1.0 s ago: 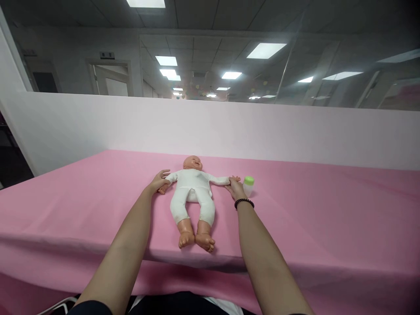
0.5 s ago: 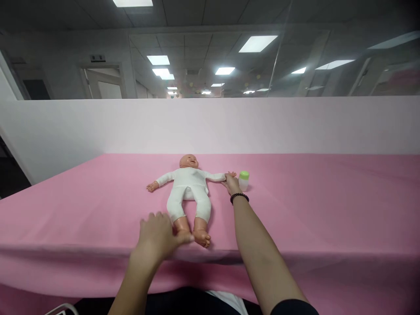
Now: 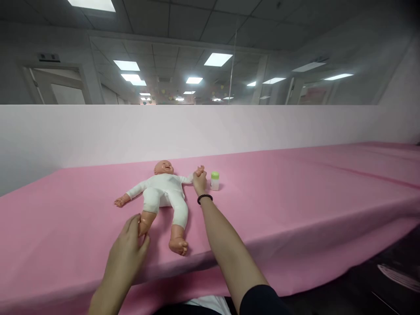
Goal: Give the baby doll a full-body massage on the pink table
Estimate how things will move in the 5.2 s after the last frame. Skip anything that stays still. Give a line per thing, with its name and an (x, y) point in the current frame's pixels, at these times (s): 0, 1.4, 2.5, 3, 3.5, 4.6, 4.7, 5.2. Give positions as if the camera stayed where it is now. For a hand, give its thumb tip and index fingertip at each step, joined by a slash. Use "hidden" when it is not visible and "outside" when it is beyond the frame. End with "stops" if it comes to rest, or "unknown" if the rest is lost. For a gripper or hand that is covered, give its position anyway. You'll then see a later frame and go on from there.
left hand: (145, 232)/(147, 221) (149, 204)/(148, 190) (147, 200)/(146, 188) (155, 200)/(155, 192) (147, 216)/(148, 203) (143, 226)/(143, 212) (147, 214)/(146, 200) (151, 197)/(149, 186)
right hand: (192, 171)/(194, 166) (183, 168)/(184, 163) (185, 170)/(188, 160) (181, 171)/(183, 162) (191, 171)/(199, 166) (193, 167)/(196, 164) (189, 168)/(194, 162) (177, 175)/(174, 166)

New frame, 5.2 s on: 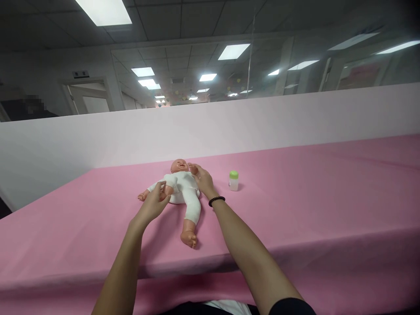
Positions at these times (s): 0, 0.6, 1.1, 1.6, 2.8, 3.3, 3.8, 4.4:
left hand: (169, 195)/(167, 184) (165, 209)/(161, 198) (170, 198)/(167, 189) (162, 225)/(161, 215) (166, 238)/(162, 233) (154, 180)/(150, 183) (150, 188)/(145, 188) (168, 183)/(170, 177)
right hand: (194, 174)/(190, 165) (206, 167)/(210, 163) (192, 174)/(190, 167) unknown

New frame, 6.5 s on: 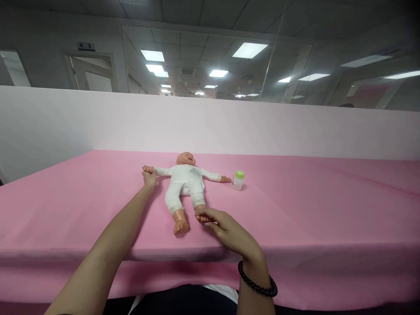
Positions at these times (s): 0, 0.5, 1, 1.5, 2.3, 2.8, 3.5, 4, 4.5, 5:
left hand: (156, 167)/(154, 164) (175, 178)/(178, 173) (156, 169)/(152, 167) (175, 179)/(179, 173) (166, 171)/(164, 165) (167, 172)/(165, 166) (169, 171)/(168, 165) (163, 170)/(160, 164) (162, 169)/(158, 164) (174, 176)/(176, 171)
right hand: (204, 220)/(195, 220) (190, 204)/(177, 195) (204, 224)/(194, 225) (193, 205)/(182, 196) (201, 206)/(190, 198) (200, 204)/(190, 196) (206, 205)/(191, 196) (204, 208)/(189, 201) (210, 214)/(194, 209) (193, 204)/(179, 197)

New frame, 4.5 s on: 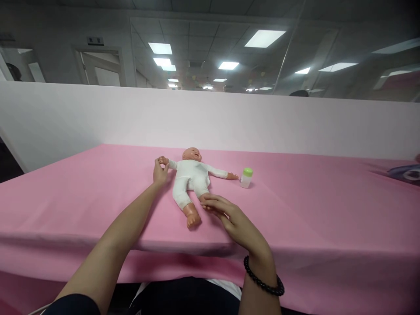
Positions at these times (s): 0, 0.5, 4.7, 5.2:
left hand: (168, 164)/(163, 159) (179, 171)/(181, 166) (160, 169)/(155, 168) (160, 168)/(154, 168)
right hand: (215, 211)/(199, 205) (199, 200)/(184, 192) unknown

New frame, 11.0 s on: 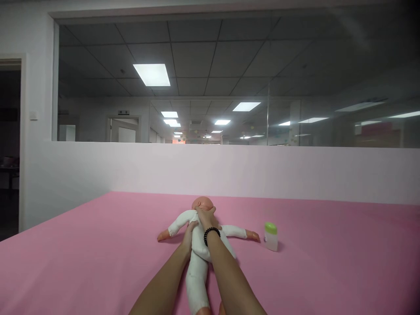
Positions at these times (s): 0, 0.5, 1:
right hand: (197, 207)/(212, 209) (197, 208)/(212, 211) (214, 220)/(211, 219)

